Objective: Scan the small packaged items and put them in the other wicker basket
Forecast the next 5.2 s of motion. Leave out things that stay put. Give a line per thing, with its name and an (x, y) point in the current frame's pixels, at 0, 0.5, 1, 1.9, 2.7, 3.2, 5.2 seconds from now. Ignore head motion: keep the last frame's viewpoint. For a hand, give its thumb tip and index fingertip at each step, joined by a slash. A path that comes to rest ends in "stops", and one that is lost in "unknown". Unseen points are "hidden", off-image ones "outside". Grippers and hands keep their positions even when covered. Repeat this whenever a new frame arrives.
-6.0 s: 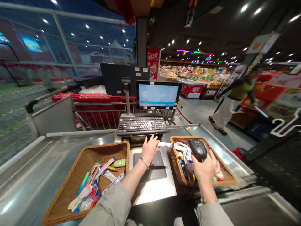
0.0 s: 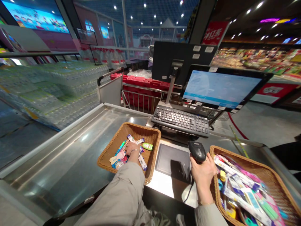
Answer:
black handheld barcode scanner: (197, 151) (195, 150) (185, 146) (169, 149) (174, 153) (198, 156) (264, 187)
slim white packet with blue end: (132, 141) (134, 139) (135, 140) (158, 139) (167, 140) (182, 141) (237, 171)
left hand: (141, 143)/(134, 143) (139, 145)/(135, 145) (134, 146)/(132, 143) (151, 142)/(153, 136) (157, 141)/(159, 136) (167, 142)/(170, 136) (189, 161)/(190, 150)
right hand: (193, 156)/(196, 156) (191, 155)/(195, 154) (182, 152)/(184, 151) (169, 156)/(170, 152) (175, 161)/(175, 158) (196, 163)/(199, 158) (249, 189)/(256, 193)

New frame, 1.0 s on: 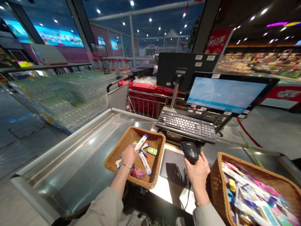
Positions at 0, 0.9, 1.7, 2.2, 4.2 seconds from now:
black handheld barcode scanner: (190, 151) (174, 154) (179, 158) (204, 162) (280, 200)
slim white packet with blue end: (141, 143) (164, 140) (170, 140) (183, 142) (246, 180)
left hand: (139, 150)/(137, 147) (156, 146)/(158, 140) (162, 146)/(164, 140) (172, 147)/(174, 141) (195, 167)/(195, 155)
right hand: (187, 157)/(189, 156) (174, 161)/(175, 157) (180, 166)/(180, 163) (202, 169)/(205, 164) (262, 201)/(271, 206)

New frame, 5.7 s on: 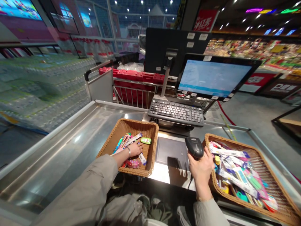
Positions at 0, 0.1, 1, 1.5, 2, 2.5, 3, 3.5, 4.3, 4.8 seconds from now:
black handheld barcode scanner: (194, 148) (193, 148) (184, 143) (175, 144) (177, 145) (183, 147) (202, 149) (231, 159) (299, 205) (294, 199)
slim white packet with blue end: (142, 158) (142, 153) (144, 131) (161, 128) (167, 128) (173, 126) (184, 127) (206, 135) (239, 151) (244, 153)
right hand: (190, 152)/(194, 151) (190, 152)/(194, 151) (181, 149)/(184, 147) (174, 151)/(176, 146) (177, 152)/(178, 147) (182, 154)/(183, 151) (200, 155)/(205, 149) (226, 163)/(234, 161) (288, 204)/(299, 208) (281, 198)/(294, 201)

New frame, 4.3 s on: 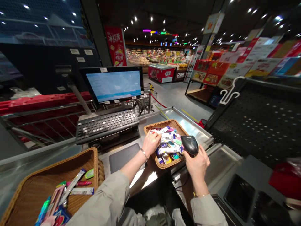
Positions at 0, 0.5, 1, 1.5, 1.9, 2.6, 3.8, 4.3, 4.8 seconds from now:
black handheld barcode scanner: (190, 145) (188, 143) (161, 138) (138, 143) (129, 146) (131, 147) (132, 147) (131, 148) (128, 150)
cream rounded packaged item: outside outside outside outside hidden hidden hidden (70, 178) (82, 158)
left hand: (160, 139)/(162, 136) (161, 141)/(162, 132) (124, 150)/(124, 142) (72, 180)/(76, 170) (48, 212)/(50, 210) (53, 225)/(57, 214) (66, 207)/(63, 204) (70, 183)/(70, 176) (81, 165)/(82, 156)
right hand: (185, 149)/(191, 146) (183, 147)/(189, 144) (158, 144)/(161, 141) (135, 150)/(140, 143) (126, 154)/(131, 150) (128, 156)/(133, 150) (130, 155)/(134, 150) (129, 156)/(134, 151) (126, 159)/(130, 154)

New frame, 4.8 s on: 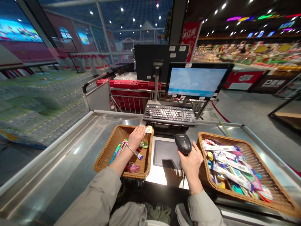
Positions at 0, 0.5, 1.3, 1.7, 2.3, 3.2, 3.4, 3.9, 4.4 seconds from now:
black handheld barcode scanner: (183, 143) (179, 144) (179, 144) (181, 145) (206, 150) (290, 192) (300, 200) (271, 178) (213, 146)
cream rounded packaged item: (148, 129) (162, 129) (171, 130) (173, 129) (191, 133) (238, 156) (256, 164) hidden hidden
left hand: (145, 134)/(147, 128) (159, 133)/(160, 127) (166, 134)/(168, 128) (168, 134)/(170, 127) (184, 137)/(186, 130) (231, 162)/(234, 155) (244, 169)/(246, 159) (224, 156)/(228, 146) (178, 139)/(180, 132)
right hand: (180, 149)/(183, 148) (178, 150)/(180, 147) (178, 151)/(179, 149) (180, 151)/(181, 149) (203, 154)/(208, 151) (276, 190)/(288, 194) (284, 197)/(298, 203) (259, 179)/(271, 182) (207, 151)/(211, 150)

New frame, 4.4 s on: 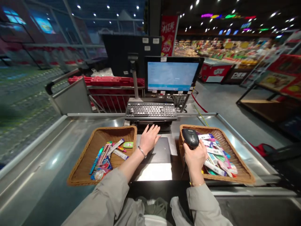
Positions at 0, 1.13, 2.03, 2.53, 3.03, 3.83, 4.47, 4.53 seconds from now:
black handheld barcode scanner: (190, 138) (165, 135) (165, 136) (161, 137) (159, 138) (155, 141) (157, 141) (159, 141)
short white packet with blue end: (120, 154) (120, 154) (126, 149) (122, 137) (131, 130) (145, 126) (148, 126) (149, 126)
left hand: (160, 136)/(161, 128) (118, 151)/(118, 155) (122, 150)/(123, 149) (117, 141)/(118, 137) (126, 134)/(127, 129) (139, 131)/(140, 126) (143, 130)/(144, 125) (144, 129)/(145, 125)
right hand: (186, 143)/(190, 142) (162, 141)/(166, 140) (162, 141)/(165, 141) (158, 143)/(161, 142) (157, 144)/(160, 141) (155, 147)/(155, 145) (157, 148)/(158, 146) (158, 147)/(159, 146)

